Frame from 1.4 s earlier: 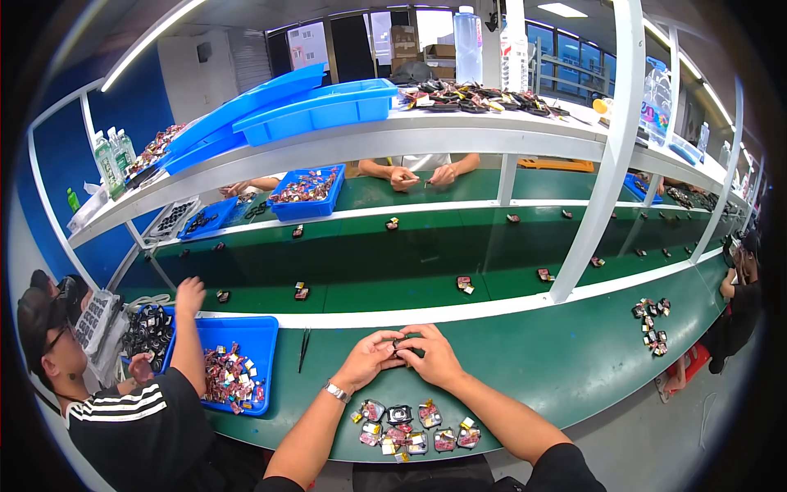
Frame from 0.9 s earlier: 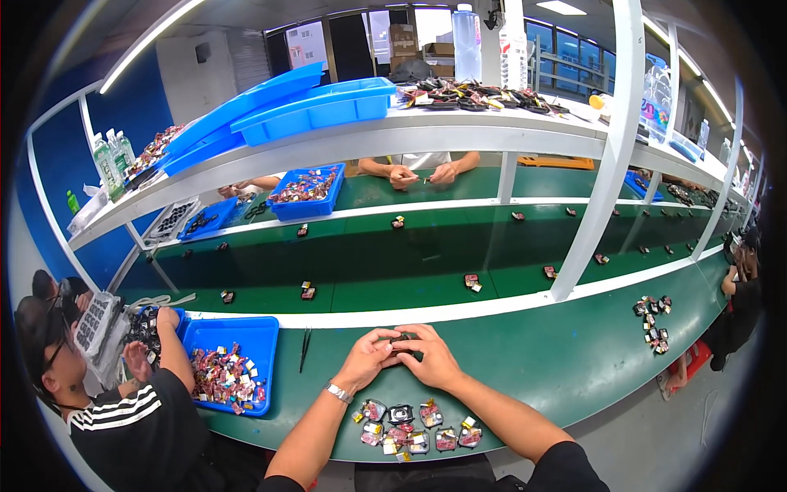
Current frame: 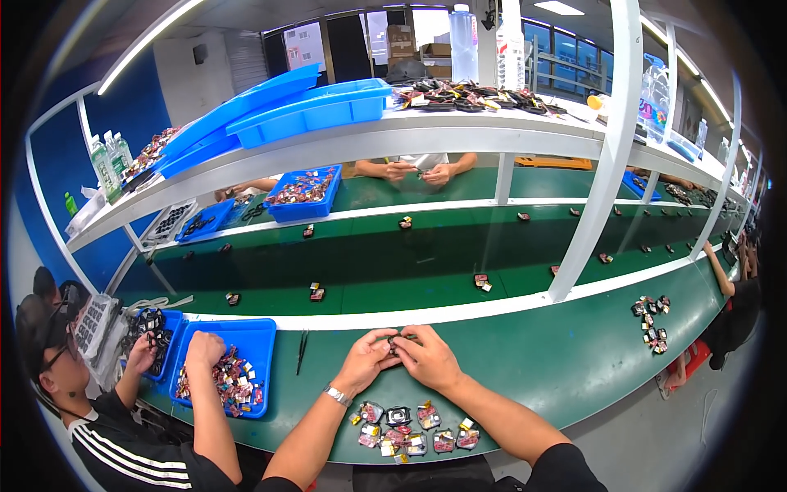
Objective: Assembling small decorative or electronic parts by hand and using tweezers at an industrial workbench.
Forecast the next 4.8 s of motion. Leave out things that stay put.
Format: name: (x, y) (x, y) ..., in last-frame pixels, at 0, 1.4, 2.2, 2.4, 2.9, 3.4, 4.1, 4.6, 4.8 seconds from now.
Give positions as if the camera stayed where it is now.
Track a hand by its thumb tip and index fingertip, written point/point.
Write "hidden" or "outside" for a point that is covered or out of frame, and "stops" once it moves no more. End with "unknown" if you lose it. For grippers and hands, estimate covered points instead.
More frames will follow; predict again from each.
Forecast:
black casing with red circuit board: (395, 343) (398, 343) (450, 283) stops
black casing with red circuit board: (317, 293) (317, 293) (334, 292) (351, 329) (386, 343) stops
left hand: (389, 344)/(394, 334) (390, 342)/(393, 331) (353, 325)/(352, 322) (350, 322)/(358, 322) (389, 342)/(399, 328) (392, 344)/(398, 332) stops
right hand: (401, 351)/(398, 342) (408, 330)/(407, 323) (353, 296)/(364, 281) (383, 329)/(378, 298) (400, 346)/(401, 330) (406, 351)/(402, 343) (403, 353)/(401, 348) (399, 351)/(397, 344) (398, 352)/(395, 345)

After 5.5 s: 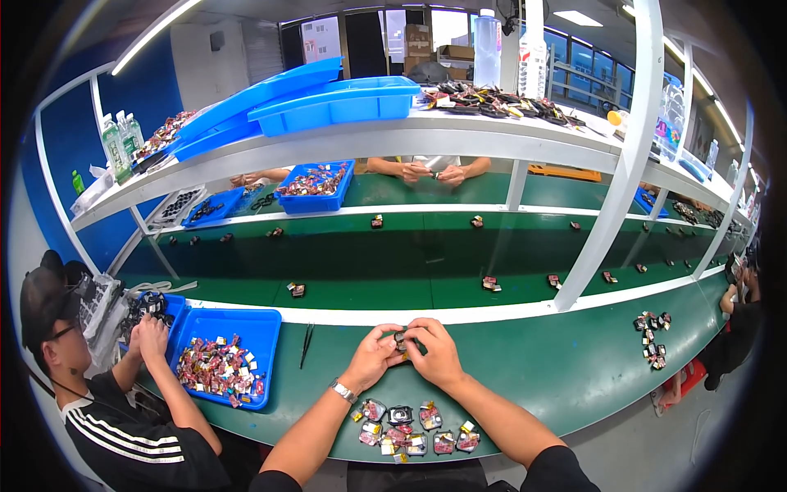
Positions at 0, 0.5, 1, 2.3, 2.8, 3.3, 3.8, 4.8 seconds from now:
black casing with red circuit board: (402, 342) (405, 344) (403, 344) (432, 289) stops
black casing with red circuit board: (296, 290) (296, 290) (296, 290) (326, 291) (391, 355) (399, 346) stops
left hand: (396, 343)/(400, 330) (397, 343)/(400, 330) (396, 340)/(398, 334) (348, 320)/(346, 317) (392, 336)/(407, 335) (394, 344)/(402, 334) stops
right hand: (409, 343)/(407, 334) (405, 345)/(406, 336) (404, 342)/(407, 334) (326, 297)/(343, 282) (409, 356)/(395, 324) (407, 354)/(408, 349) (406, 351)/(405, 347) (403, 352)/(400, 345)

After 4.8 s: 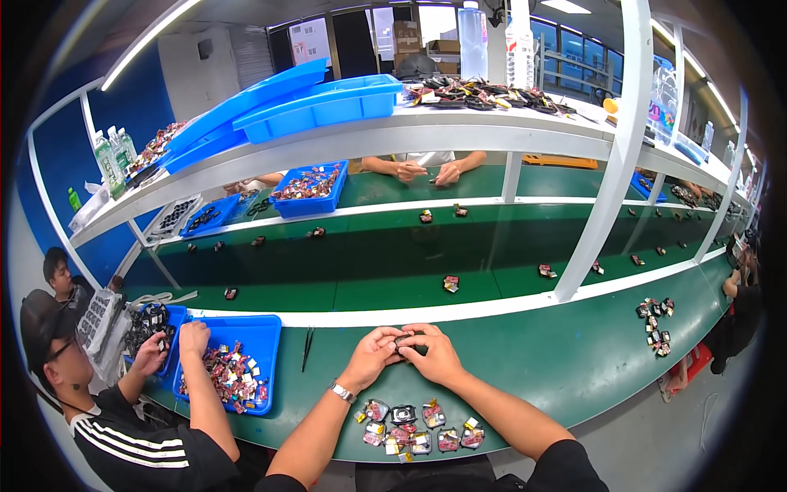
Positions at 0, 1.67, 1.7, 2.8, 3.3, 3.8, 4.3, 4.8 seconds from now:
black casing with red circuit board: (401, 344) (408, 343) (408, 343) (443, 270) (438, 278) stops
black casing with red circuit board: (432, 416) (432, 416) (432, 416) (432, 416) (428, 413) (409, 358) (407, 337) (402, 335)
left hand: (395, 343)/(400, 335) (394, 340)/(397, 332) (394, 340)/(396, 332) (395, 340)/(394, 318) (404, 346)/(408, 336) (409, 352)/(416, 341) (392, 335)/(400, 322) (395, 338)/(401, 323)
right hand: (405, 350)/(401, 343) (403, 344)/(403, 336) (403, 344)/(402, 336) (447, 267)/(453, 262) (440, 413)/(448, 406) (419, 346)/(417, 337) (414, 334)/(419, 333) (409, 342)/(417, 338)

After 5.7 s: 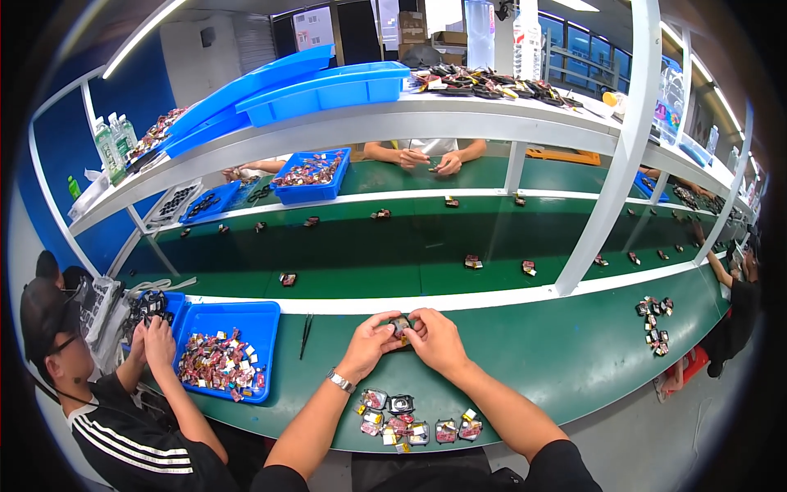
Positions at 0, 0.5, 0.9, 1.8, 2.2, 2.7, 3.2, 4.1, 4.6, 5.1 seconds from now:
right hand: (407, 331)/(412, 318) (408, 331)/(406, 316) (411, 325)/(413, 320) (409, 338)/(405, 329) (407, 337)/(406, 333) (403, 340)/(402, 334) (402, 340)/(399, 333) (402, 336)/(398, 326) (404, 329)/(407, 318) (407, 331)/(406, 326)

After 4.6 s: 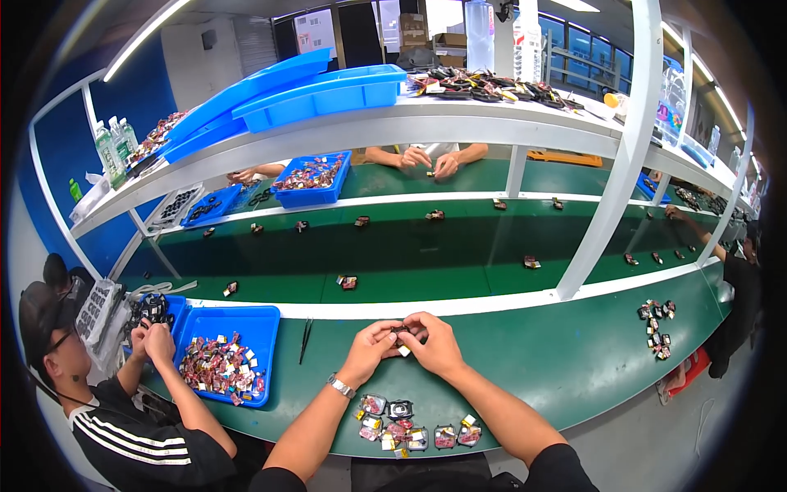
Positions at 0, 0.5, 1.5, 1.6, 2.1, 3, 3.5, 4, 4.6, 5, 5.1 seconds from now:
black casing with red circuit board: (405, 336) (400, 340) (402, 338) (398, 339) (424, 321) (473, 285) stops
black casing with red circuit board: (348, 283) (348, 283) (348, 283) (348, 283) (348, 283) (390, 358) (394, 350) (400, 354) (405, 347) stops
left hand: (395, 335)/(402, 326) (393, 335)/(401, 327) (399, 338)/(404, 330) (399, 337)/(403, 327) (378, 323)/(379, 314) (395, 331)/(407, 324) (400, 337)/(405, 324) (401, 344)/(408, 328) (396, 336)/(405, 328) stops
right hand: (404, 335)/(408, 324) (407, 337)/(406, 331) (406, 335)/(410, 327) (404, 335)/(408, 325) (445, 267)/(455, 257) (415, 347)/(406, 323) (409, 345)/(407, 340) (410, 345)/(409, 342) (407, 345)/(405, 339) stops

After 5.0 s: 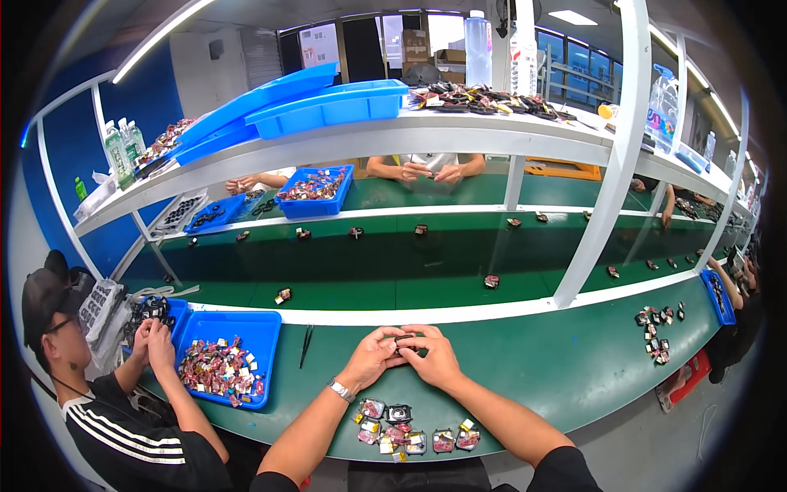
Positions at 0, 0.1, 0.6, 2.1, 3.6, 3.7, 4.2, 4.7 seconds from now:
black casing with red circuit board: (400, 346) (400, 344) (417, 341) (413, 341) (463, 281) stops
black casing with red circuit board: (467, 438) (467, 438) (467, 438) (467, 438) (470, 428) (468, 407) (404, 341) (412, 345)
right hand: (404, 351)/(401, 344) (405, 350)/(401, 341) (403, 349)/(397, 337) (409, 339)/(411, 330) (468, 444)/(478, 415) (469, 422)/(474, 396) (418, 353)/(411, 328) (421, 335)/(416, 324)

